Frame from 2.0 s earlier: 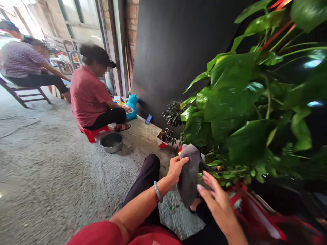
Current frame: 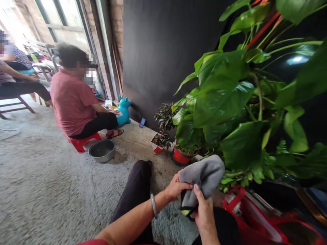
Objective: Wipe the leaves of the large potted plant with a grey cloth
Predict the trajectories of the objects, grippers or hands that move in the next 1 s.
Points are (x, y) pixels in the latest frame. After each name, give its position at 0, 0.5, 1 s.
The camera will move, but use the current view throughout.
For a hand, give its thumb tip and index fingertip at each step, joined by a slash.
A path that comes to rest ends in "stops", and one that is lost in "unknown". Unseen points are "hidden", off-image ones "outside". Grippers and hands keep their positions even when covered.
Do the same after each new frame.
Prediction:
grey cloth with yellow underside: (201, 180) (212, 141) (210, 133)
left hand: (195, 189)/(194, 179) (178, 142)/(174, 136) unknown
right hand: (195, 183)/(195, 182) (201, 147)/(206, 147) (202, 144)/(208, 144)

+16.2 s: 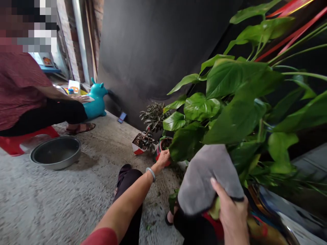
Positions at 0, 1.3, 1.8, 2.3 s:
grey cloth with yellow underside: (209, 178) (181, 192) (180, 180) (180, 171)
right hand: (208, 178)/(213, 177) (185, 178)/(187, 175) unknown

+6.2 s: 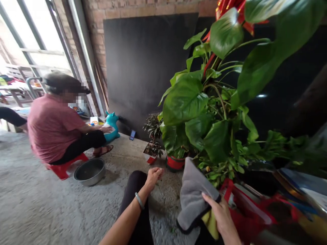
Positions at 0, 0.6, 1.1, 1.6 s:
grey cloth with yellow underside: (196, 197) (230, 199) (195, 144) (205, 137)
left hand: (165, 168)/(164, 172) (158, 188)/(160, 186) (144, 180)/(143, 176) (141, 180)/(141, 176)
right hand: (203, 191)/(203, 189) (235, 194)/(238, 185) (206, 141)/(204, 137) (209, 138)/(209, 136)

